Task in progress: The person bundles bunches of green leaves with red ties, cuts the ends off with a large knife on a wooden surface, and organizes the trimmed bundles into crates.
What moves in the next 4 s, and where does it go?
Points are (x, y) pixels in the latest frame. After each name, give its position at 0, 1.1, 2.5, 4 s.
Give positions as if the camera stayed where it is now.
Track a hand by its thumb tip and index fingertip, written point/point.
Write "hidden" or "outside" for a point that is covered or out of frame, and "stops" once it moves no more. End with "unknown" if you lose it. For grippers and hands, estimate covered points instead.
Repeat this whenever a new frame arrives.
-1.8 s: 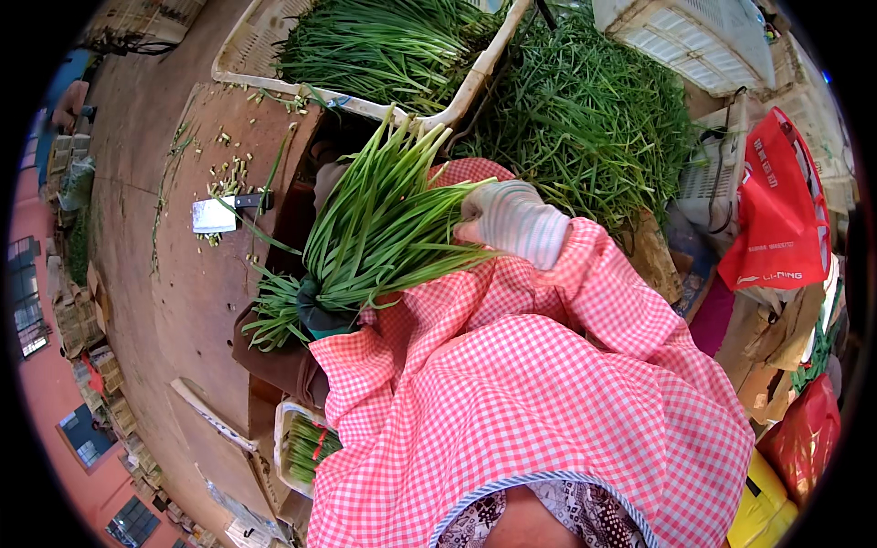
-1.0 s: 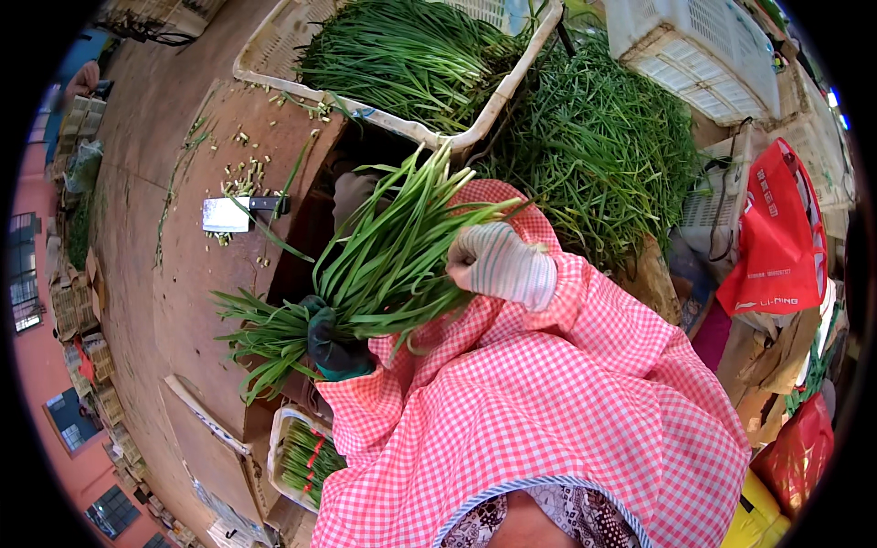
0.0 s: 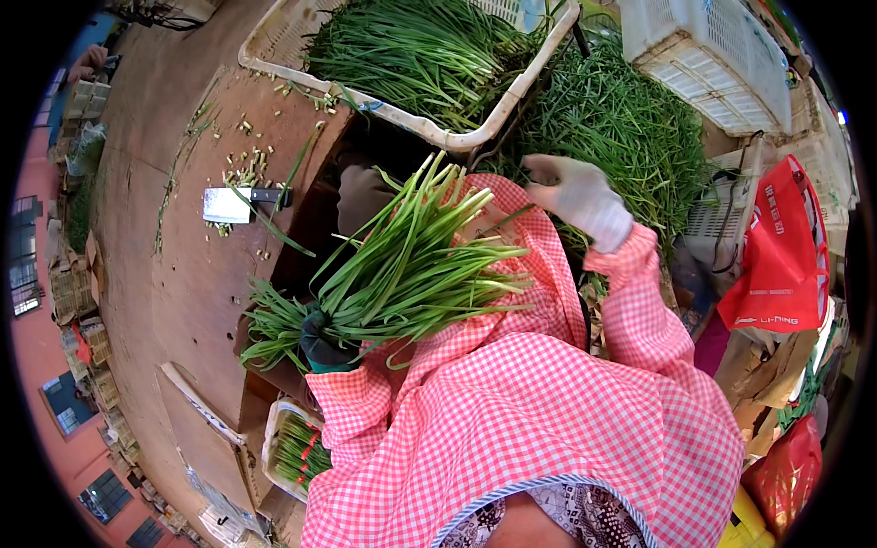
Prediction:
bunch of green chives: (384, 277) (383, 275) (393, 280) (397, 295)
left hand: (318, 319)/(319, 300) (309, 297)/(319, 280) (327, 308)/(328, 289) (328, 329)/(324, 307)
right hand: (536, 186)/(538, 162) (449, 218)/(434, 178) (484, 204)/(476, 190) (459, 223)/(462, 222)

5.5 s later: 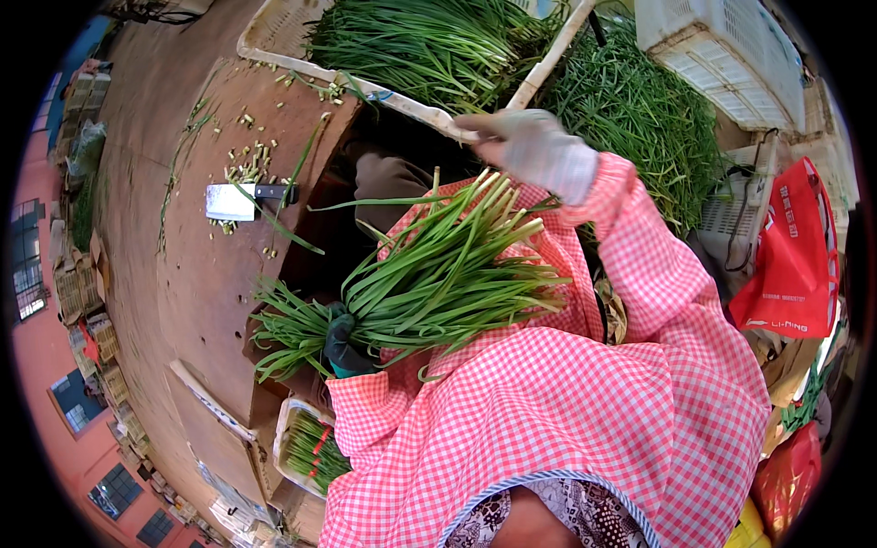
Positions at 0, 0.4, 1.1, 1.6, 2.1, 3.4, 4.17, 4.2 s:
bunch of green chives: (411, 285) (408, 288) (405, 282) (396, 294) (408, 288) (415, 268) (398, 241) (400, 238)
left hand: (343, 325)/(336, 309) (340, 322)/(333, 301) (341, 305)/(337, 284) (353, 307)/(344, 286) (351, 322)/(348, 307) (342, 304)/(338, 287) (331, 278)/(337, 251) (332, 276)/(338, 250)
right hand: (483, 145)/(472, 134) (486, 171)/(485, 166) (517, 202)/(513, 194) (386, 222)/(403, 200) (599, 13)/(602, 12) (605, 187)/(603, 172) (532, 211)/(519, 194) (531, 220)/(515, 206)

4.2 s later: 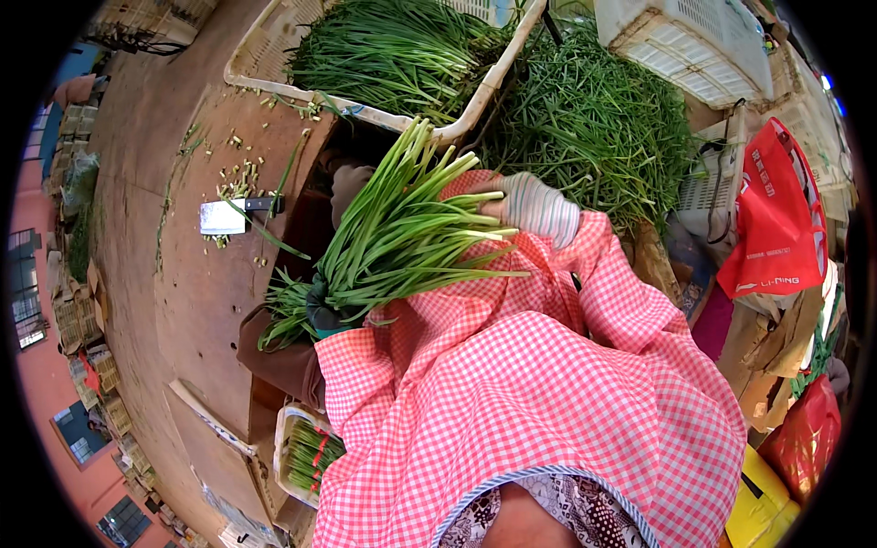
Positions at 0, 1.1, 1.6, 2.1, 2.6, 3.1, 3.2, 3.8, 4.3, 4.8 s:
bunch of green chives: (377, 247) (379, 250) (387, 251) (382, 250) (381, 247) (384, 247) (386, 245) (378, 254) (373, 262) (363, 267)
left hand: (316, 286)/(321, 263) (322, 286)/(325, 267) (324, 289)/(326, 270) (324, 293)/(325, 275) (326, 294)/(326, 276) (327, 294)/(325, 275) (326, 295)/(324, 277) (317, 296)/(313, 280) (316, 296)/(310, 280) (306, 297)/(304, 274)
right hand: (491, 210)/(475, 200) (426, 167)/(432, 165) (509, 108)/(505, 109) (421, 155)/(425, 150) (416, 148)/(421, 147) (456, 121)/(456, 123) (449, 137)/(446, 132) (412, 138)/(414, 138) (491, 129)/(487, 127) (646, 166)/(648, 149)

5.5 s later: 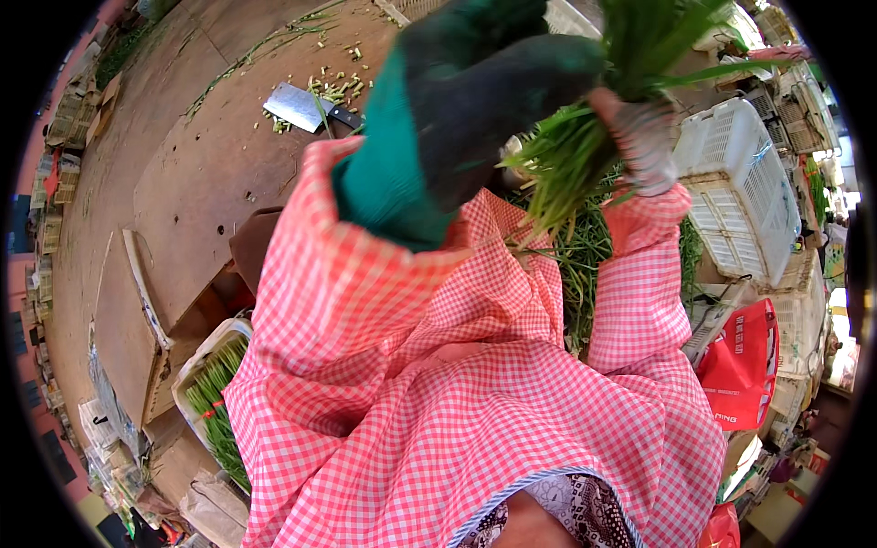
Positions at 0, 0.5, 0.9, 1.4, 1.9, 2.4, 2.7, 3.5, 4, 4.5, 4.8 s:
bunch of green chives: (610, 96) (615, 98) (464, 63) (434, 108) (424, 97) (438, 74) (364, 84) (279, 171) (279, 175) (281, 171) (288, 171)
left hand: (542, 51)/outside (404, 148)/(387, 109) (365, 182)/(373, 156) (329, 204)/(343, 192) (347, 237)/(351, 240) (334, 232)/(332, 229) (313, 187)/(333, 173) (328, 216)/(349, 192) (316, 222)/(333, 198) (312, 238)/(344, 217) (351, 239)/(357, 222)
right hand: (597, 80)/(597, 55) (640, 36)/(623, 14) outside (421, 50)/(411, 46) (414, 45)/(404, 40) (428, 7)/outside (344, 26)/(331, 16) (373, 136)/(375, 126) (347, 208)/(347, 193) (336, 206)/(344, 235) (349, 217)/(378, 238)

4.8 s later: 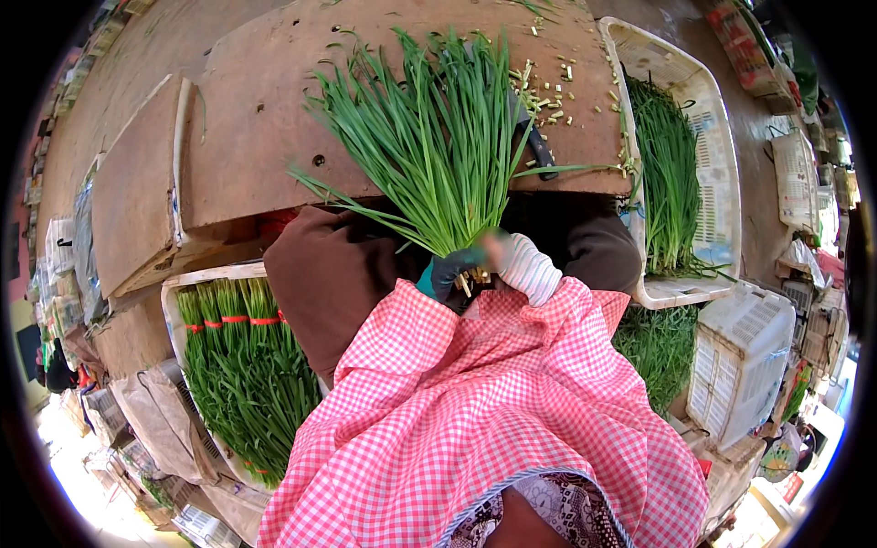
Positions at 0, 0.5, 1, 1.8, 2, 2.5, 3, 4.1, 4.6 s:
left hand: (471, 265)/(483, 249) (467, 255)/(480, 236) (475, 249)/(483, 230) (460, 239)/(481, 229) (446, 229)/(478, 224) (448, 228)/(475, 222) (447, 230)/(476, 223) (442, 228)/(477, 217) (439, 227)/(472, 222)
right hand: (477, 239)/(483, 266) (487, 214)/(496, 209) (519, 165)/(517, 168) (492, 191)/(503, 193) (493, 192)/(500, 193) (601, 200)/(598, 209) (511, 202)/(511, 202) (499, 254)/(512, 252) (470, 237)/(487, 240)

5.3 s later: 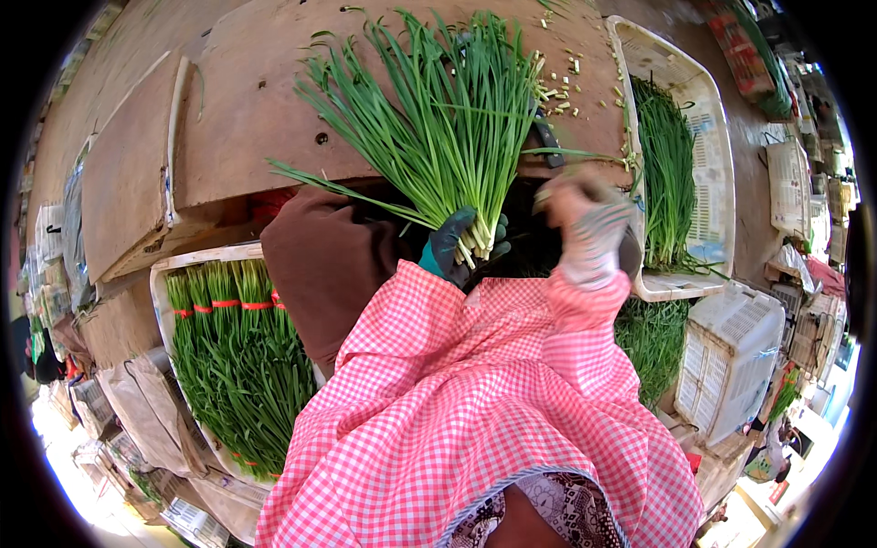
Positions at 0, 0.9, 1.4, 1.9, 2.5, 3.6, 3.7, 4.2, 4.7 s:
single green chive stalk: hidden hidden hidden hidden (494, 171) (489, 175) (489, 172) (485, 175) (520, 161)
left hand: (462, 211)/(490, 210) (473, 219)/(494, 218) (463, 218)/(490, 215) (466, 219)/(489, 220) (475, 213)/(494, 200) (471, 227)/(481, 217) (467, 223)/(483, 216) (465, 223)/(477, 220) (471, 217)/(476, 214)
right hand: (562, 186)/(565, 194) (479, 169)/(486, 166) (468, 171)/(485, 164) (486, 178)/(495, 176) (541, 163)/(537, 163) (505, 232)/(510, 232) (504, 234)/(504, 237) (496, 238)/(492, 246) (547, 224)/(534, 234)

